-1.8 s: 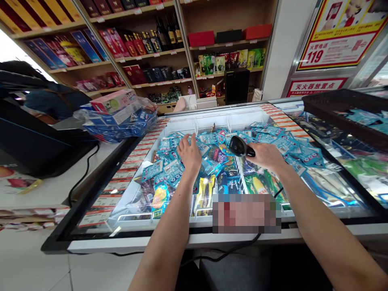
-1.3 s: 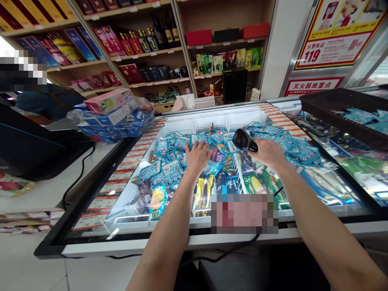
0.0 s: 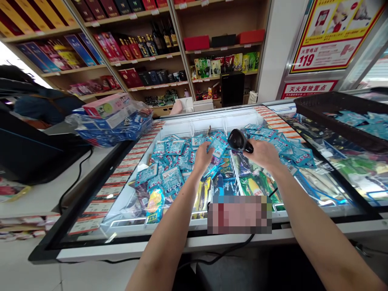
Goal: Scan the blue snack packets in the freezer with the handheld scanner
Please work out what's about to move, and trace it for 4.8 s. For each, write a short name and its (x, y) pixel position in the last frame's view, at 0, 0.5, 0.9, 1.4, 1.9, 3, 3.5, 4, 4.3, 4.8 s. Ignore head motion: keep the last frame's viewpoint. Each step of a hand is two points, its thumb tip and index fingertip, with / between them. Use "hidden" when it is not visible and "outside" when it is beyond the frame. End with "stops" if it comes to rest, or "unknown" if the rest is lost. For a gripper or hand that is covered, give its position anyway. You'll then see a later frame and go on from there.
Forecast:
black handheld barcode scanner: (238, 141) (228, 154) (227, 155) (226, 156) (226, 156) (230, 150) (230, 151) (237, 144) (249, 134) (252, 135)
blue snack packet: (217, 146) (206, 140) (206, 140) (207, 140) hidden (199, 142) (196, 143) (189, 142) (190, 141) hidden
left hand: (214, 148)/(212, 144) (205, 145)/(202, 143) stops
right hand: (245, 151)/(249, 146) (238, 162)/(238, 156) (236, 163)/(236, 156) (235, 163)/(236, 157) (235, 163)/(236, 158) (239, 158)/(240, 152) (239, 159)/(240, 152) (242, 153)/(246, 148) (251, 144)/(257, 141) (255, 144)/(260, 142)

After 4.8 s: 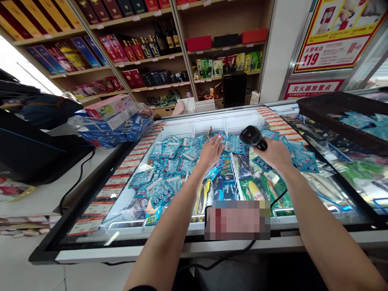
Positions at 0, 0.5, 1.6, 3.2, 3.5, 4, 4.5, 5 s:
black handheld barcode scanner: (252, 137) (246, 140) (232, 152) (226, 162) (227, 160) stops
blue snack packet: hidden (222, 152) (198, 150) (195, 151) (184, 154) hidden hidden hidden
left hand: (224, 146)/(224, 139) (230, 155)/(230, 147) (199, 150)/(192, 143) (191, 147)/(188, 148) (181, 151)/(176, 143) (208, 158)/(197, 154) (206, 159)/(195, 153) (206, 161)/(197, 153)
right hand: (255, 147)/(260, 145) (250, 150)/(255, 147) (240, 162)/(243, 156) (235, 170)/(234, 163) (237, 168)/(237, 161) stops

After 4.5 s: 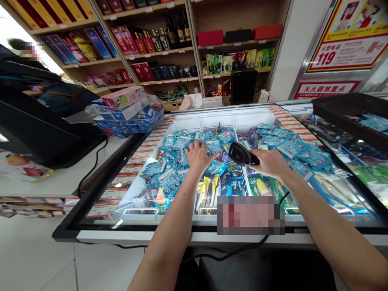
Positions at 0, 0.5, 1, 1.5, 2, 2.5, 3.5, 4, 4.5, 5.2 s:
black handheld barcode scanner: (241, 154) (240, 154) (240, 154) (239, 155) (239, 155) (251, 143) (255, 140) (249, 145) (243, 151) (242, 151)
blue snack packet: hidden hidden hidden hidden hidden hidden (236, 149) (229, 147) (224, 142) (224, 141)
left hand: (219, 153)/(207, 146) (218, 154)/(209, 146) (214, 153)/(208, 142) (213, 153)/(208, 142) (213, 152)/(209, 142) (212, 153)/(220, 142) (234, 155)/(233, 155) (229, 154)/(225, 140) (223, 151)/(219, 138) (223, 151)/(219, 139)
right hand: (251, 163)/(250, 156) (251, 163)/(250, 155) (251, 163)/(250, 156) (250, 163)/(248, 155) (250, 164)/(248, 156) (257, 154)/(260, 147) (260, 151)/(265, 147) (256, 155)/(258, 150) (253, 160)/(253, 154) (251, 160)/(251, 153)

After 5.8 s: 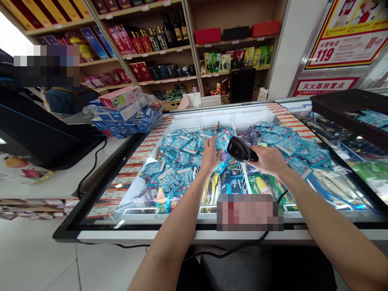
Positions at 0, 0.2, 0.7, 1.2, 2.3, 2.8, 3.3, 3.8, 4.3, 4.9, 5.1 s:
black handheld barcode scanner: (240, 150) (240, 150) (240, 150) (253, 139) (327, 128) (311, 125) (266, 130) (267, 131) (259, 138) (243, 143) (241, 148)
blue snack packet: (222, 140) (223, 140) (222, 140) (211, 137) hidden hidden hidden hidden hidden hidden hidden
pile of blue snack packets: (292, 146) (292, 146) (292, 146) (292, 146) (296, 144) (292, 144) (261, 158) (262, 160) (264, 174) (254, 176) (254, 176)
left hand: (222, 149)/(219, 137) (222, 149)/(219, 138) (222, 150)/(219, 137) (219, 149)/(223, 136) (284, 131)/(276, 121) (292, 133)/(284, 125) (258, 142)/(254, 135) (250, 152)/(246, 138) (248, 170)/(239, 156) (219, 145)/(213, 145) (217, 144)/(211, 144)
right hand: (248, 159)/(250, 152) (248, 159)/(250, 152) (249, 159)/(250, 151) (260, 149)/(262, 142) (325, 138)/(326, 140) (308, 133)/(307, 137) (266, 139)/(265, 140) (267, 142)/(269, 144) (260, 151)/(262, 150) (249, 156)/(250, 150) (249, 160)/(250, 153)

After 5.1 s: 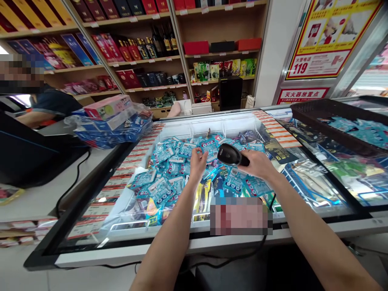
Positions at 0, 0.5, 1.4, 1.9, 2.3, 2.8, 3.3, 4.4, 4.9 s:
black handheld barcode scanner: (231, 155) (229, 160) (230, 162) (234, 157) (240, 151) (241, 150) (240, 151) (234, 158) (233, 161)
blue snack packet: (209, 150) (208, 151) (209, 151) (203, 151) (197, 151) hidden hidden hidden hidden
blue snack packet: hidden hidden hidden hidden hidden hidden (215, 162) (209, 151) (209, 151)
left hand: (208, 152)/(203, 152) (207, 153)/(202, 152) (208, 154)/(203, 152) (202, 154)/(197, 148) (202, 156)/(203, 153) (206, 159)/(208, 153) (224, 160)/(220, 157) (210, 153)/(203, 148) unknown
right hand: (239, 166)/(240, 160) (238, 170)/(237, 162) (239, 171)/(239, 164) (241, 167)/(242, 159) (246, 162)/(249, 155) (247, 160)/(250, 154) (246, 161)/(249, 155) (241, 168)/(243, 160) (241, 170)/(240, 162)

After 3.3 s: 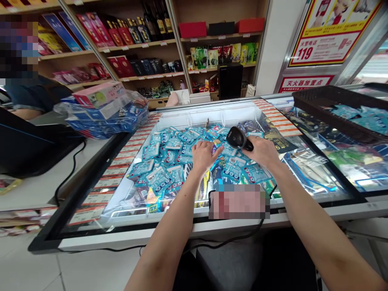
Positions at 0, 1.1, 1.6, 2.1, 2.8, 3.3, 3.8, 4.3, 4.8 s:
black handheld barcode scanner: (238, 139) (232, 146) (230, 149) (232, 146) (240, 138) (240, 139) (238, 139) (233, 145) (232, 147)
blue snack packet: (212, 150) (207, 140) (206, 139) (205, 139) hidden hidden hidden hidden hidden
blue snack packet: hidden hidden hidden hidden hidden (220, 163) (213, 143) (210, 139) (210, 140)
left hand: (222, 148)/(217, 145) (207, 141)/(200, 137) unknown
right hand: (244, 149)/(248, 143) (238, 156)/(241, 148) (238, 158)/(238, 150) (239, 156)/(242, 148) (245, 149)/(249, 142) (245, 149)/(249, 143) (244, 149)/(247, 143) (241, 155)/(242, 147) (241, 156)/(241, 147)

